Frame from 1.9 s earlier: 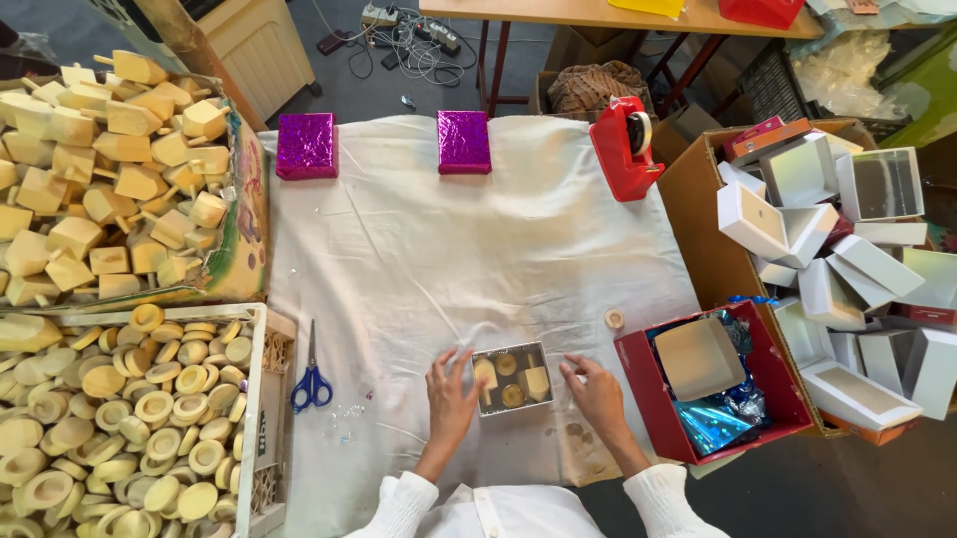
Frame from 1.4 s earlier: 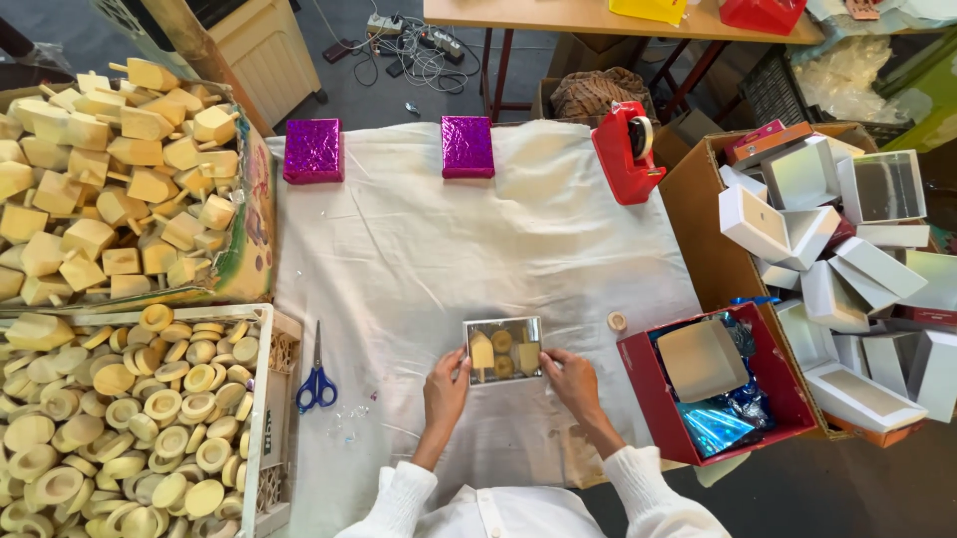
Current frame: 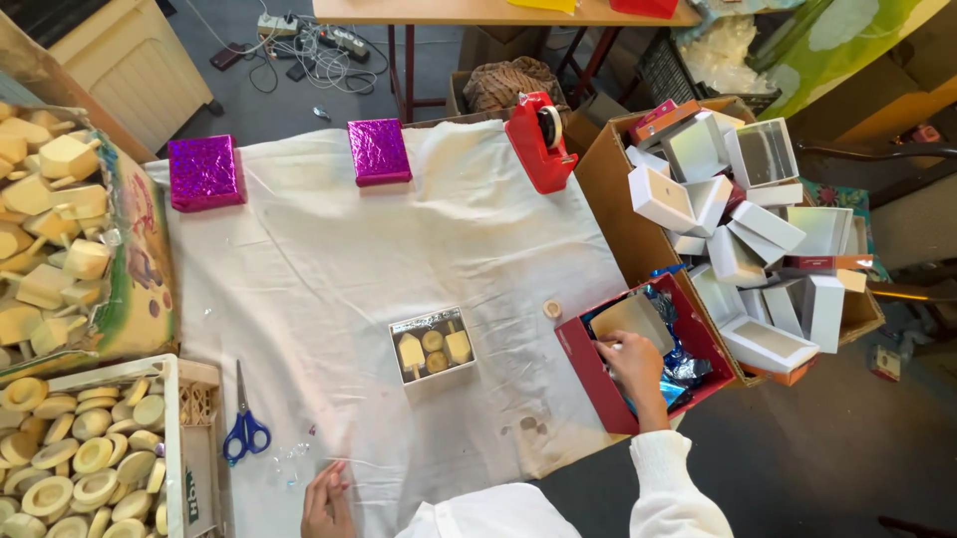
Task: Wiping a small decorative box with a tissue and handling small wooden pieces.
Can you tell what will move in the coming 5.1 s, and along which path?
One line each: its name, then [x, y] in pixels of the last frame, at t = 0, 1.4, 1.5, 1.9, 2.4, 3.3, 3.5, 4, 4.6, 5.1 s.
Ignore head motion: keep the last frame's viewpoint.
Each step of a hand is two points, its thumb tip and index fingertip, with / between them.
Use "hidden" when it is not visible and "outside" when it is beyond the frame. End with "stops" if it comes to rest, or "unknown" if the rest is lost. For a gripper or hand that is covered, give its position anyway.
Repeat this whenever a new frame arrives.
cream patterned box lid: [631, 324] [450, 396] [448, 390] [438, 349] stops
white tissue: hidden [524, 422] [517, 407] hidden hidden hidden hidden [490, 362] [454, 330] [446, 361]
left hand: [335, 475]/[339, 464] [405, 424]/[409, 411] [404, 418]/[406, 409] [409, 376]/[401, 373] [405, 380]/[400, 379] [449, 401]/[407, 333] [444, 399]/[410, 336] [448, 398]/[395, 338] [441, 392]/[388, 353] [442, 391]/[386, 353]
right hand: [595, 341]/[604, 339] [502, 376]/[495, 384] [495, 377]/[488, 374] [479, 333]/[478, 331] [474, 337]/[476, 338] [459, 387]/[462, 312] [458, 388]/[464, 313] [466, 377]/[486, 312] [450, 347]/[451, 322] [440, 391]/[433, 358]

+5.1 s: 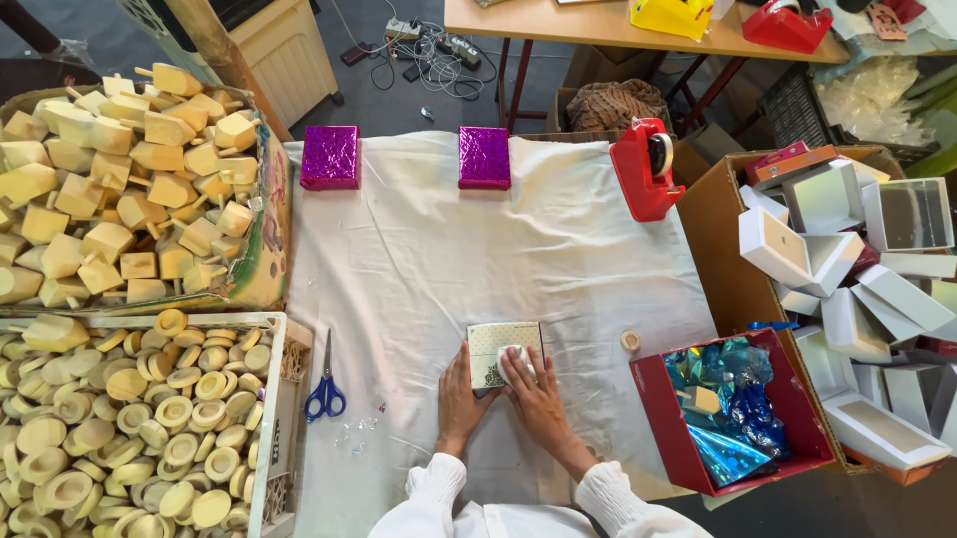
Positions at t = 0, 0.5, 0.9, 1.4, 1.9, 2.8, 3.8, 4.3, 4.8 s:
white tissue: [516, 360] [476, 353] [510, 372] [503, 379] [474, 361] [488, 365] [514, 342] [515, 363] [486, 373]
left hand: [506, 389]/[461, 341] [485, 380]/[464, 344] [492, 391]/[461, 344] [490, 392]/[460, 343] [492, 388]/[461, 345] [488, 385]/[464, 344] [501, 393]/[458, 345] [502, 394]/[460, 345] [489, 390]/[462, 347]
right hand: [506, 388]/[504, 355] [463, 386]/[471, 343] [500, 369]/[512, 332] [503, 390]/[506, 355] [467, 365]/[481, 328] [482, 386]/[484, 351] [507, 365]/[518, 333] [517, 376]/[519, 348] [486, 394]/[483, 362]

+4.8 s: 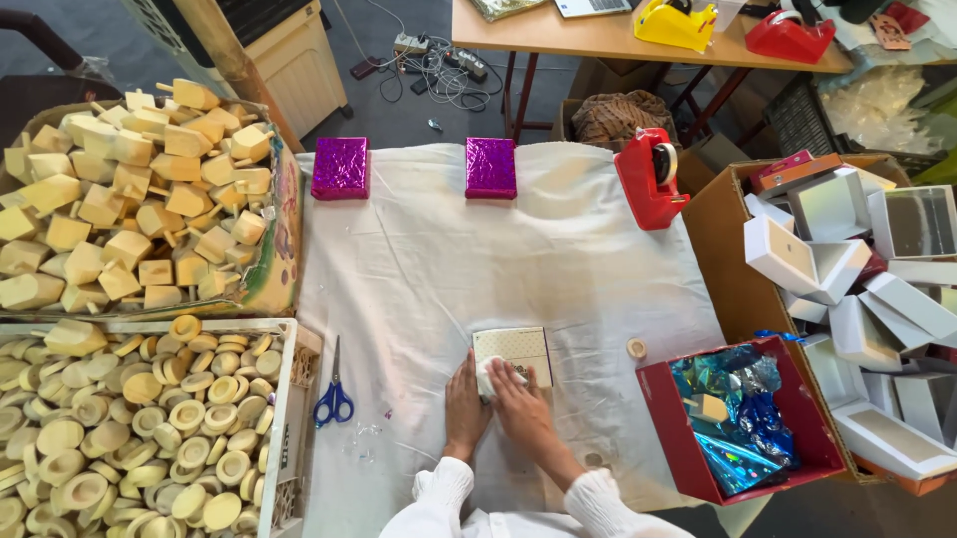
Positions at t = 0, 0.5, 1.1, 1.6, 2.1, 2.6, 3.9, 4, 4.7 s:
white tissue: [493, 375] [483, 368] [535, 351] [538, 353] [530, 350] [545, 357] [535, 383] [548, 368] [550, 351]
left hand: [496, 393]/[469, 350] [486, 388]/[469, 350] [511, 395]/[469, 349] [492, 368]/[463, 339] [508, 395]/[488, 349] [511, 394]/[496, 368] [487, 371]/[497, 374] stops
right hand: [493, 397]/[490, 365] [486, 387]/[482, 357] [534, 365]/[543, 337] [538, 362]/[544, 338] [534, 363]/[532, 340] [558, 373]/[552, 351] [518, 392]/[513, 363] [533, 381]/[522, 349] [539, 364]/[526, 333]

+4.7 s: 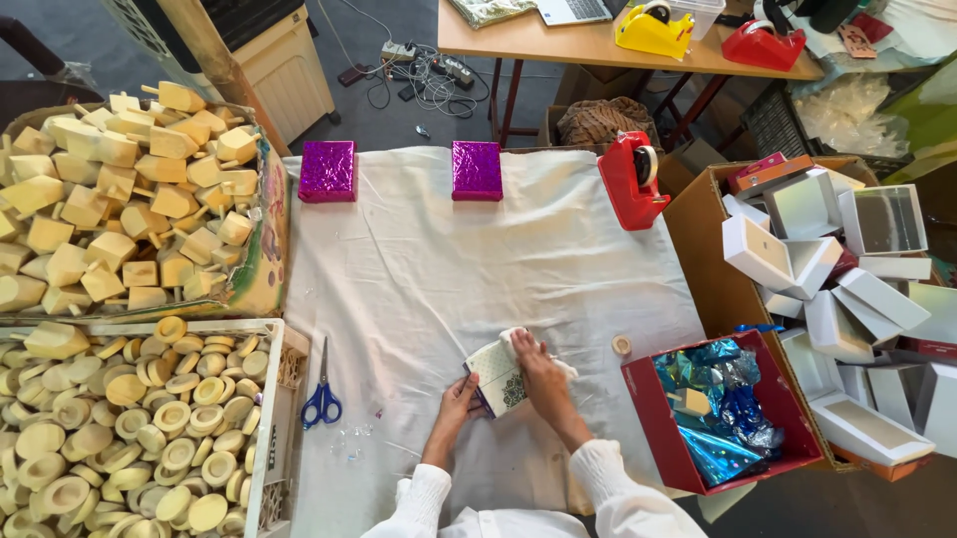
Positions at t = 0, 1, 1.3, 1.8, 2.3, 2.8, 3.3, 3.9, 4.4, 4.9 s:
white tissue: [535, 351] [516, 389] [545, 364] [500, 392] [486, 392] [525, 371] [510, 382] [531, 373] [517, 379] [519, 379]
right hand: [525, 364]/[512, 333] [501, 400]/[495, 370] [530, 371]/[523, 341] [510, 413]/[498, 382] [496, 415]/[483, 384] [535, 385]/[528, 365] [510, 395]/[498, 370] [514, 385]/[503, 357] [499, 387]/[488, 360] [507, 382]/[500, 351]

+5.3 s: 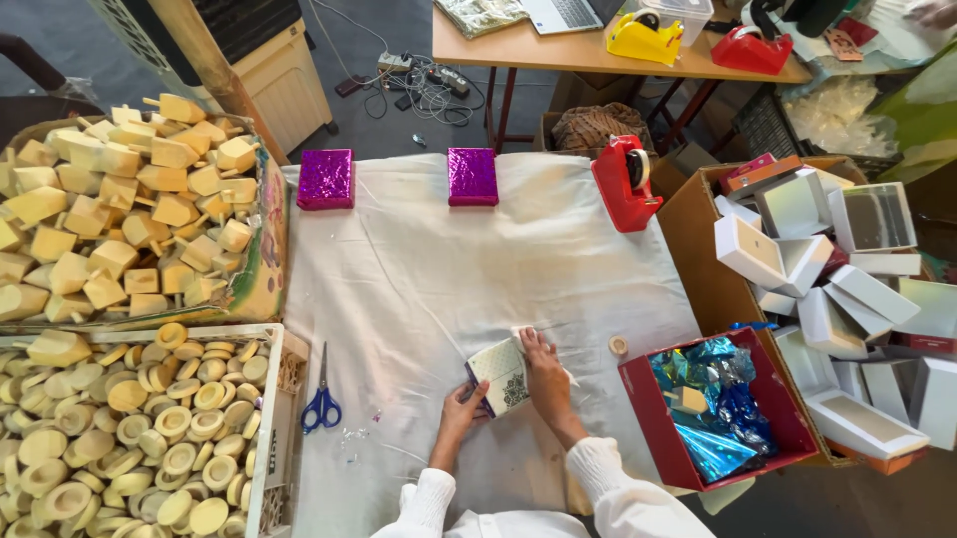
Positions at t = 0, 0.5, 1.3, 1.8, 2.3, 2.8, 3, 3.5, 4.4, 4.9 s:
white tissue: [538, 348] [527, 357] [537, 372] [523, 349] [521, 368] [515, 359] [530, 341] [500, 391] [508, 385] [535, 358]
right hand: [529, 357]/[524, 329] [513, 371]/[500, 345] [523, 377]/[517, 348] [510, 354]/[505, 331] [528, 390]/[517, 360] [502, 373]/[494, 342] [519, 346]/[516, 317] [496, 405]/[487, 375] [497, 396]/[489, 368] [519, 366]/[517, 337]

